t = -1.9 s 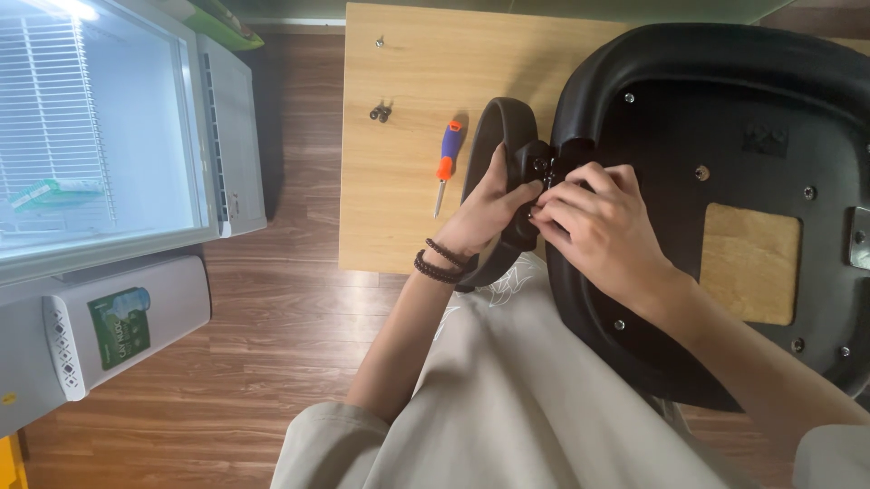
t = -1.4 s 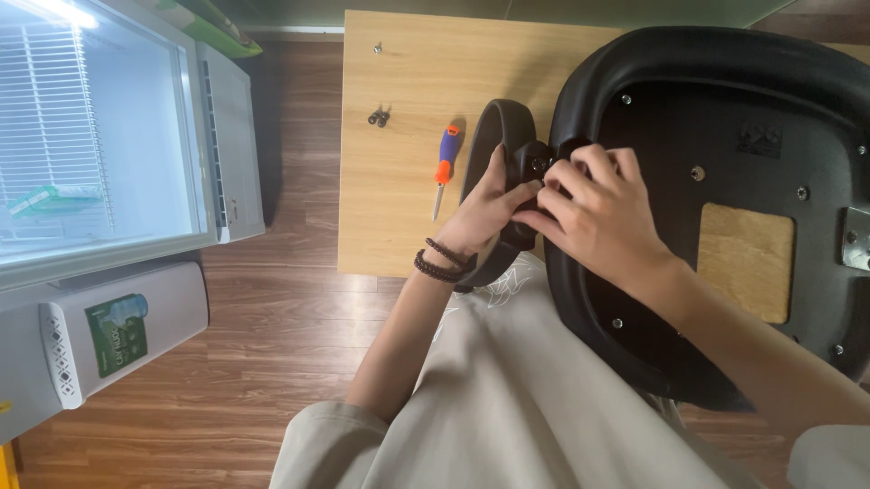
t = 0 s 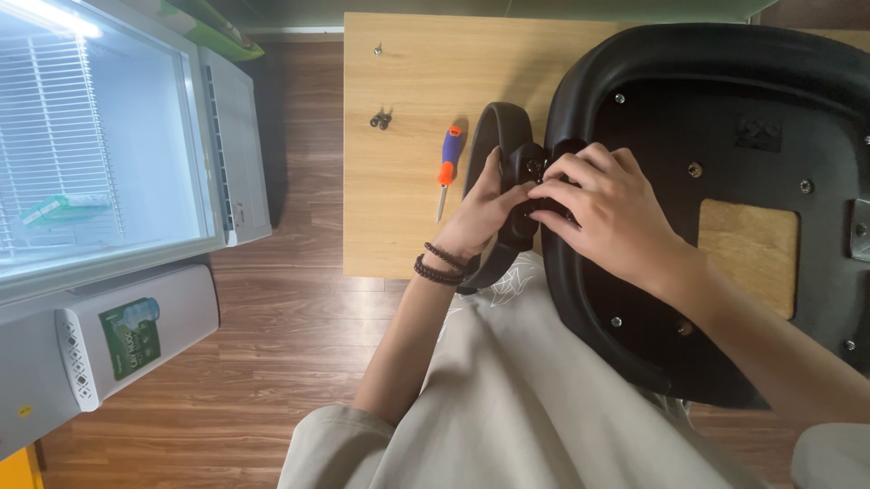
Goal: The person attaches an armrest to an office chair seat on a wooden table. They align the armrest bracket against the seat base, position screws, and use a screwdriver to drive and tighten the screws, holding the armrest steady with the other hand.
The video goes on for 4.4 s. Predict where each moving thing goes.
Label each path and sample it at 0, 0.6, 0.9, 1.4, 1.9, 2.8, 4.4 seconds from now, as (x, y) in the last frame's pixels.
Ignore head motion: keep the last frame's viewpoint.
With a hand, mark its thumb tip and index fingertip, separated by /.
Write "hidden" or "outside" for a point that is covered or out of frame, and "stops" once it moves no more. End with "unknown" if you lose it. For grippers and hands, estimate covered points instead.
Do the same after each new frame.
black padded armrest: (499, 187) (497, 189) (497, 190) (500, 186) (503, 174) (502, 187) (519, 175)
black office chair seat: (723, 217) (723, 217) (723, 217) (723, 217) (723, 217) (723, 217) (701, 219)
right hand: (535, 218)/(538, 195) (520, 171)/(545, 154) (527, 176)/(546, 157) (549, 170)/(548, 168) (538, 180)/(539, 167) (543, 187)/(538, 150) (775, 80)/(778, 81)

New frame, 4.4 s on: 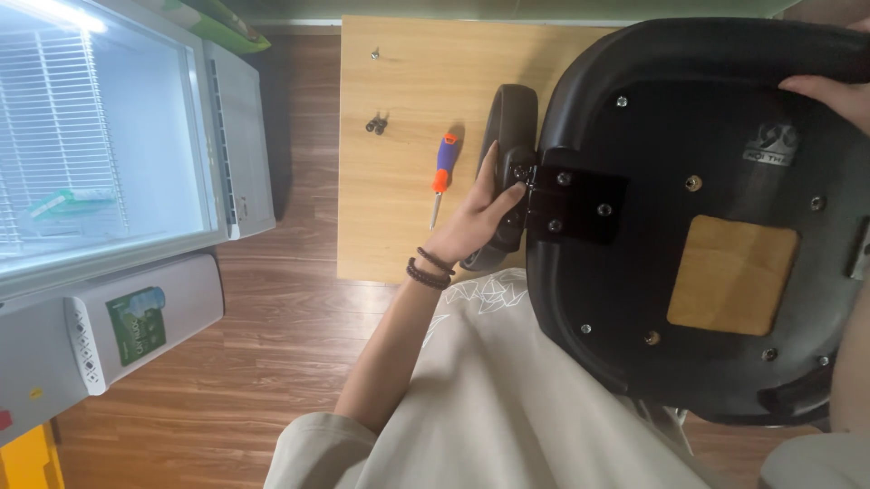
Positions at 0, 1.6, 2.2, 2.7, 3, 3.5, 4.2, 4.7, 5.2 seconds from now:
left hand: (519, 189)/(498, 142) (520, 186)/(518, 176) (519, 187)/(517, 175) (518, 187)/(514, 176) (519, 188)/(518, 172) (516, 190)/(516, 171) (514, 186)/(515, 168) (515, 187)/(517, 174) (515, 188)/(516, 177)
right hand: (791, 77)/(795, 77) (769, 59)/(780, 27) (540, 156)/(536, 142) (524, 182)/(524, 170) (522, 178)/(527, 162) (517, 176)/(533, 170) (519, 176)/(525, 164) (521, 175)/(528, 167) (522, 178)/(533, 164)

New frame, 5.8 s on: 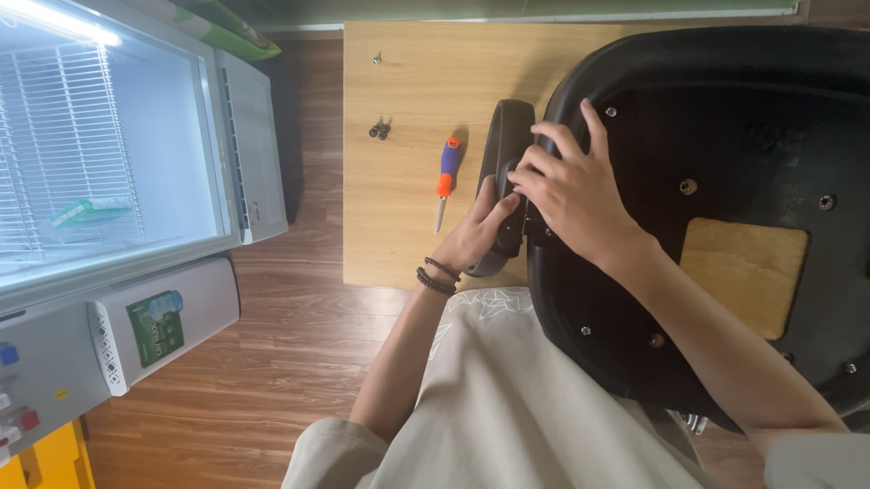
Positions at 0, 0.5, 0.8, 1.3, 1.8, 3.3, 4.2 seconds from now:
black padded armrest: (503, 183) (503, 182) (502, 184) (495, 194) (491, 191) (497, 201) (498, 204)
orange and blue screwdriver: (447, 175) (447, 175) (447, 175) (447, 175) (447, 176) (540, 177) (521, 205)
right hand: (519, 189)/(519, 177) (513, 192)/(518, 172) (510, 183)/(525, 174) (452, 148)/(442, 131) (447, 156)/(447, 157) (570, 197)/(557, 147) (529, 230)/(514, 183)

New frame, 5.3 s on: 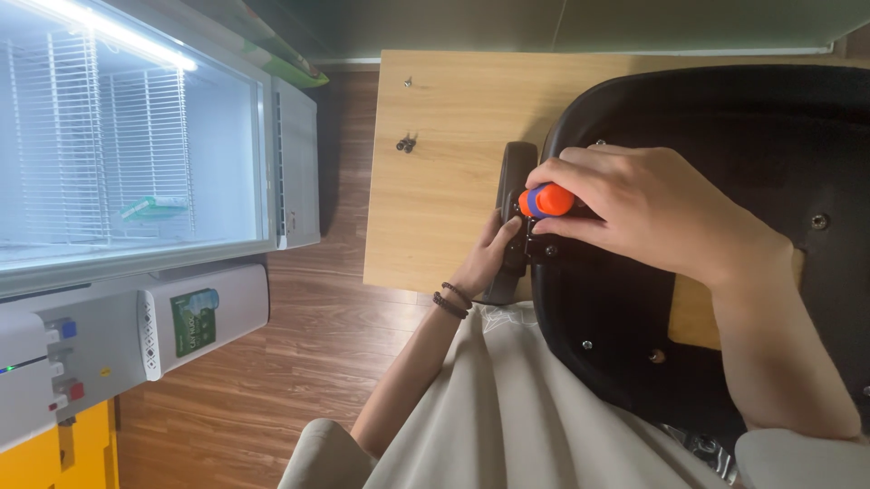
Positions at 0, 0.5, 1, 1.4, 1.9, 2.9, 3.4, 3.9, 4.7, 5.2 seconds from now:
orange and blue screwdriver: (542, 201) (546, 199) (543, 197) (533, 193) (529, 195) (536, 184) (547, 190) (550, 198) (551, 200) (542, 192)
right hand: (545, 236)/(542, 188) (550, 226)/(546, 183) (547, 227)/(549, 179) (534, 212)/(529, 172) (546, 218)/(524, 168) (530, 199)/(555, 161) (549, 210)/(570, 168) (537, 205)/(590, 193) (543, 207)/(590, 188) (569, 222)/(542, 196)

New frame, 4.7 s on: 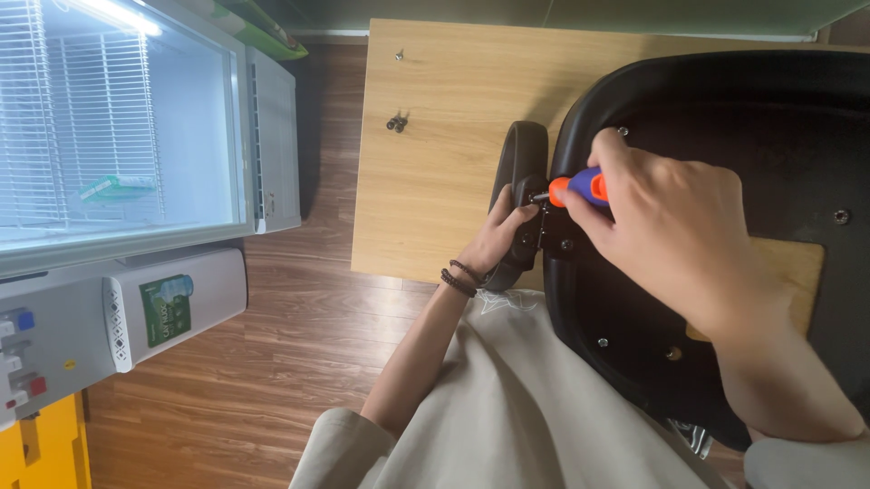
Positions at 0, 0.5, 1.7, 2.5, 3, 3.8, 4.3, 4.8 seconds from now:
orange and blue screwdriver: (574, 189) (568, 181) (558, 194) (555, 196) (555, 186) (559, 179) (556, 182) (552, 179)
right hand: (565, 196)/(616, 177) (596, 214)/(569, 186) (546, 222)/(551, 193) (547, 215)/(554, 181) (546, 218)/(540, 159) (564, 202)/(560, 151) (562, 207)/(570, 167) (539, 208)/(567, 157)

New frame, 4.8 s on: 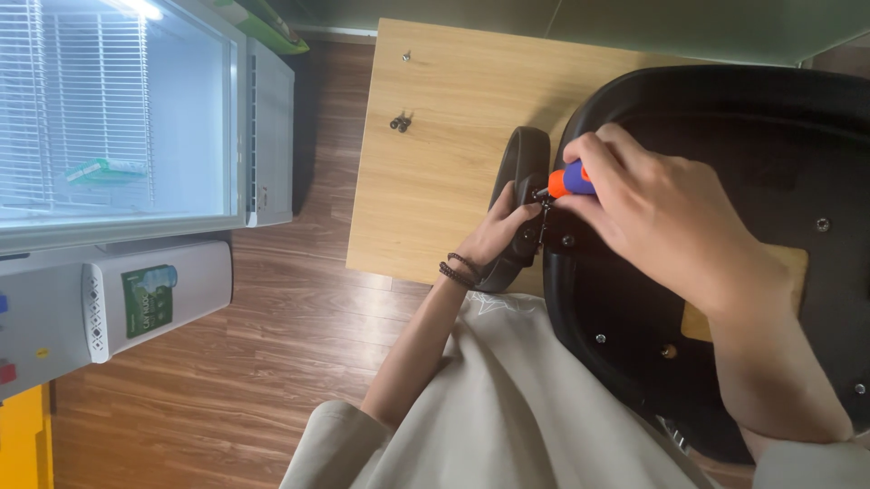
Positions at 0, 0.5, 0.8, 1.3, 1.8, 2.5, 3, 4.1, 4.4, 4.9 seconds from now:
orange and blue screwdriver: (568, 181) (572, 181) (569, 178) (574, 174) (582, 164) (592, 137) (648, 206) (697, 112) (748, 96) (746, 98)
left hand: (534, 207)/(536, 194) (536, 207)/(525, 183) (537, 208)/(537, 194) (536, 208)/(535, 186) (538, 208)/(538, 191) (537, 208)/(538, 193) (537, 211)/(530, 191) (540, 228)/(523, 191) (544, 232)/(527, 193) (544, 228)/(519, 192)
right hand: (553, 209)/(584, 161) (586, 196)/(592, 173) (576, 206)/(567, 179) (568, 149)/(564, 98) (593, 189)/(574, 141) (608, 135)/(599, 83) (533, 201)/(567, 192) (651, 124)/(677, 108) (724, 100)/(738, 119) (725, 101)/(736, 124)

